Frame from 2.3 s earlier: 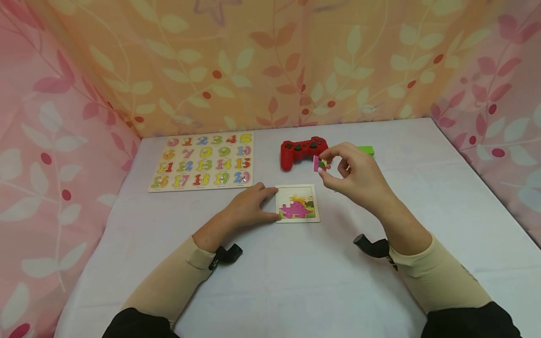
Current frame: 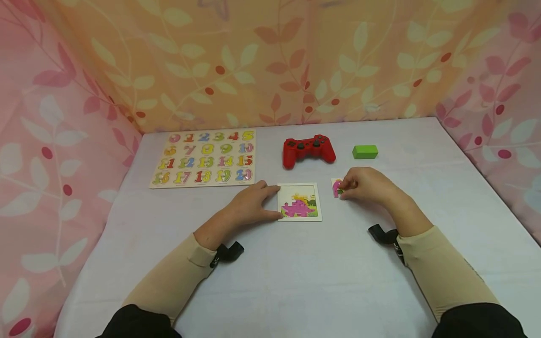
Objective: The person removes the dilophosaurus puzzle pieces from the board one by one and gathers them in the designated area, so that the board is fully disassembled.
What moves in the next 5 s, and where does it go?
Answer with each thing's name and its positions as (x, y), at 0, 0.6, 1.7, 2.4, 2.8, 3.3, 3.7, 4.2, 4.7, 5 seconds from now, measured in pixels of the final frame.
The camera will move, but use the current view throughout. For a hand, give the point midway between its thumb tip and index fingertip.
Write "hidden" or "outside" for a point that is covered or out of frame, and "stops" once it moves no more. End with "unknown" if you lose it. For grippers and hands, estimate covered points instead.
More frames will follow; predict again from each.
right hand: (341, 195) (341, 197) (356, 168) (349, 162) (326, 170) (302, 190) (296, 202) stops

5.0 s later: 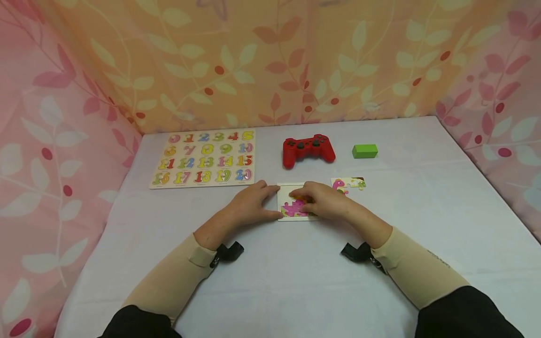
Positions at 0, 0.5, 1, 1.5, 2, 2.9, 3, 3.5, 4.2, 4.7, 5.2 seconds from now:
pink and yellow dinosaur back puzzle piece: (298, 202) (299, 198) (299, 196) (304, 185) (315, 175) (313, 195) (313, 195) (313, 195) (323, 178) (339, 167) (354, 172)
right hand: (293, 203) (294, 202) (295, 199) (299, 187) (310, 178) (330, 174) (325, 180) (311, 196) (322, 180) (339, 170) (354, 174)

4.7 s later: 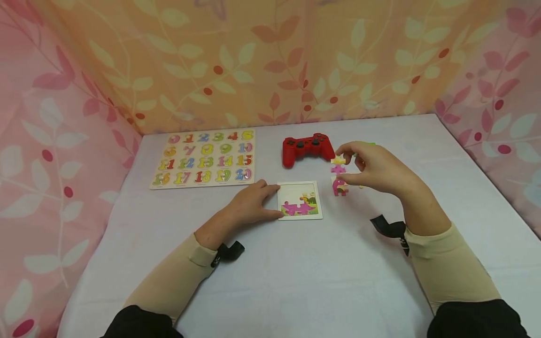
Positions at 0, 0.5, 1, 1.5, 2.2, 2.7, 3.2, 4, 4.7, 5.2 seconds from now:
pink and yellow dinosaur back puzzle piece: (338, 166) (354, 171) (356, 179) (354, 188) (351, 189) stops
right hand: (338, 168) (353, 173) (356, 181) (354, 189) (351, 192) (350, 191) (370, 168) (341, 163) (302, 196) (304, 201)

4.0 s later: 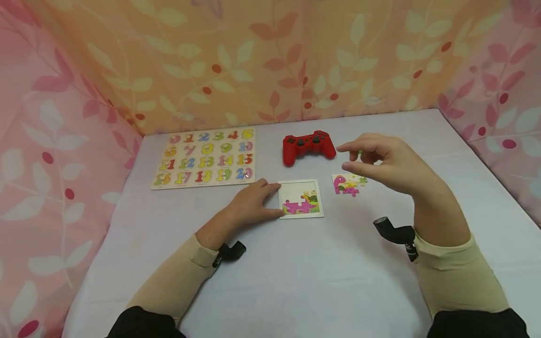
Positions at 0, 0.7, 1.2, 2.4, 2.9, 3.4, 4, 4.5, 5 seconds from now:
yellow and green puzzle piece: (312, 197) (312, 197) (309, 197) (318, 176) (339, 166) (362, 161) (371, 167) (363, 185) (361, 186)
right hand: (342, 161) (302, 194) (305, 200) (314, 180) (334, 170) (359, 165) (368, 169) (359, 187) (358, 189)

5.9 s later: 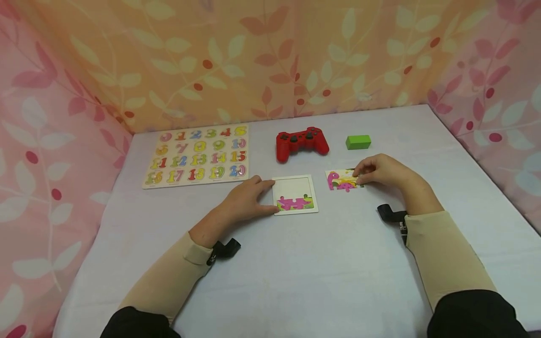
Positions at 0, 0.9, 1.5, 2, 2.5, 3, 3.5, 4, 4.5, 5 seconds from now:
pink and green corner puzzle piece: (283, 205) (283, 205) (283, 205) (283, 205) (284, 204) (285, 204) (287, 198) (292, 187) (309, 173) (330, 168)
right hand: (355, 180) (375, 142) (343, 150) (288, 182) (281, 207) (281, 207) (282, 204) (288, 192) (307, 176) (327, 170)

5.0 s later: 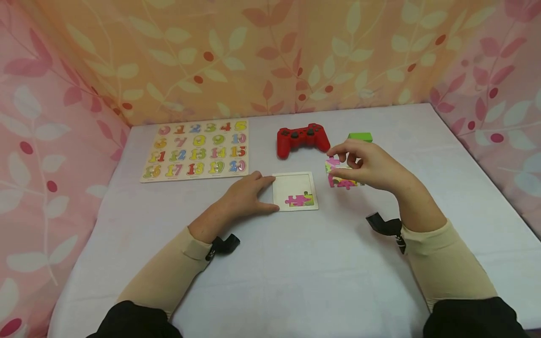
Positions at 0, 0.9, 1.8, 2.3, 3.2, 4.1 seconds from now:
pink and green corner puzzle piece: (332, 165) (340, 175) (336, 190) stops
right hand: (329, 167) (338, 176) (337, 191) (337, 192) (337, 183) (327, 161)

